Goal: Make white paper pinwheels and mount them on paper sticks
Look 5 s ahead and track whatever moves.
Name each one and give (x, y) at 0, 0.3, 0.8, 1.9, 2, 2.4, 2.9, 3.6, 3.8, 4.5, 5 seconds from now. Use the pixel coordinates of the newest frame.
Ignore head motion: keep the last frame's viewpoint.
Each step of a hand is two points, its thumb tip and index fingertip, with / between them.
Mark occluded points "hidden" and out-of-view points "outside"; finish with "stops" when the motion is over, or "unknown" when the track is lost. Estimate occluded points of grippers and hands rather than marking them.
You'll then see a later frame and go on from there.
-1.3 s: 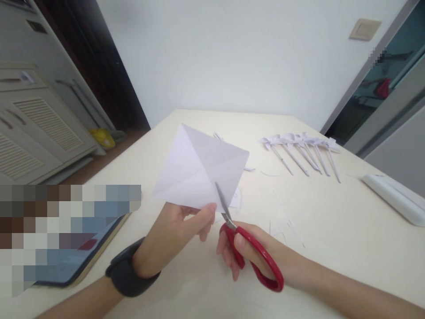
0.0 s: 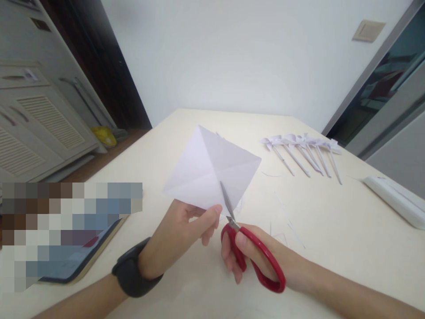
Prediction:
creased white paper square: (213, 169) (212, 170) (217, 168) (215, 170) (215, 171) (208, 174) (221, 180) (221, 180) (219, 181) (220, 195) (220, 194)
red-handled scissors: (238, 233) (237, 233) (238, 232) (238, 232) (238, 232) (240, 233) (242, 236) (242, 236) (241, 235) (244, 242) (242, 240)
left hand: (219, 208)/(210, 234) (219, 206)/(210, 234) (220, 208)/(211, 237) (220, 206)/(213, 235) (217, 201)/(209, 232) (212, 199)/(201, 232) (218, 211)/(202, 244) (219, 210)/(206, 240) (219, 209)/(206, 241) (215, 205)/(205, 233) (215, 204)/(204, 231)
right hand: (235, 233)/(233, 263) (236, 235)/(235, 272) (235, 236)/(235, 263) (235, 235)/(235, 264) (233, 240)/(233, 265) (243, 234)/(244, 271) (242, 233)/(238, 267) (240, 237)/(233, 269) (240, 235)/(231, 267) (241, 237)/(227, 268) (240, 239)/(229, 273)

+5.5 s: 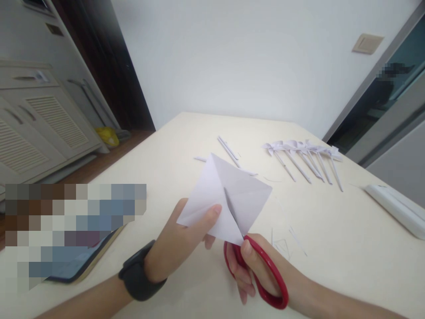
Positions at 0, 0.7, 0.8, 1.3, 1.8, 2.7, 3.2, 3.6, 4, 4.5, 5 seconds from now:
creased white paper square: (224, 198) (225, 197) (224, 197) (190, 171) (229, 224) (238, 186) (226, 178) (205, 166) (218, 173) stops
red-handled scissors: (244, 245) (244, 243) (244, 243) (247, 228) (264, 207) (280, 197) (269, 203) (243, 238) (239, 240) stops
left hand: (219, 206)/(208, 233) (220, 206)/(210, 240) (220, 206)/(210, 241) (189, 184)/(187, 198) (223, 220)/(232, 202) (222, 202)/(210, 224) (224, 209)/(220, 233) (209, 194)/(193, 227) (220, 207)/(207, 240) (220, 205)/(207, 237) (221, 206)/(210, 236)
right hand: (241, 244)/(232, 274) (243, 240)/(237, 276) (242, 241)/(235, 274) (249, 228)/(250, 265) (249, 223)/(245, 219) (261, 202)/(268, 219) (256, 208)/(255, 222) (260, 256)/(224, 256) (248, 255)/(224, 264) (253, 246)/(220, 265) (248, 244)/(219, 265)

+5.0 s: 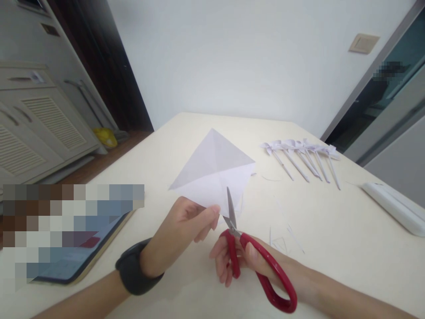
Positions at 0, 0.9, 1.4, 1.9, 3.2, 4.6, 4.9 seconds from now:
creased white paper square: (216, 171) (217, 174) (218, 175) (216, 174) (206, 182) (218, 192) (219, 192)
left hand: (219, 206)/(208, 235) (220, 207)/(210, 231) (220, 206)/(207, 235) (220, 204)/(207, 234) (207, 197)/(197, 215) (226, 210)/(203, 236) (226, 210)/(204, 236)
right hand: (245, 242)/(217, 264) (243, 231)/(218, 266) (240, 233)/(222, 269) (243, 235)/(226, 276) (234, 254)/(227, 284) (243, 240)/(232, 272) (240, 238)/(231, 273)

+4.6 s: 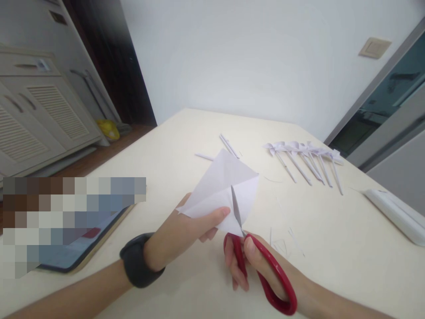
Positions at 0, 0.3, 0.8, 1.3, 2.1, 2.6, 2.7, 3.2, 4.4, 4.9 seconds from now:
creased white paper square: (222, 190) (223, 190) (221, 188) (220, 187) (216, 185) (205, 177) (214, 187) (224, 215) (231, 197) (233, 191)
red-handled scissors: (246, 243) (245, 241) (246, 239) (246, 239) (241, 241) (254, 214) (261, 205) (271, 209) (270, 202) (277, 199)
left hand: (229, 208)/(205, 233) (229, 208)/(206, 233) (229, 207)/(204, 231) (227, 206)/(203, 233) (221, 198)/(206, 223) (204, 195)/(196, 205) (207, 202)/(203, 210) (218, 215)/(222, 216) (217, 218)/(212, 230) (232, 215)/(217, 232)
right hand: (246, 239)/(233, 271) (243, 237)/(232, 272) (243, 236)/(233, 270) (242, 238)/(238, 273) (239, 244)/(234, 273) (253, 211)/(253, 247) (262, 201)/(260, 237) (250, 218)/(259, 227) (252, 210)/(258, 223) (257, 203)/(260, 226)

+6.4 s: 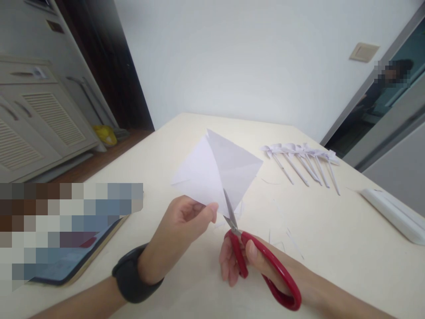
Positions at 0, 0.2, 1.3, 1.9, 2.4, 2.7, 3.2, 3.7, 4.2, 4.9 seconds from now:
left hand: (216, 205)/(204, 231) (216, 204)/(199, 235) (216, 203)/(197, 234) (216, 203)/(197, 235) (215, 204)/(196, 236) (217, 204)/(197, 235) stops
right hand: (249, 239)/(234, 276) (260, 239)/(232, 276) (251, 236)/(227, 279) (239, 240)/(224, 270) (240, 238)/(227, 270) (238, 238)/(230, 274) (238, 238)/(229, 271) stops

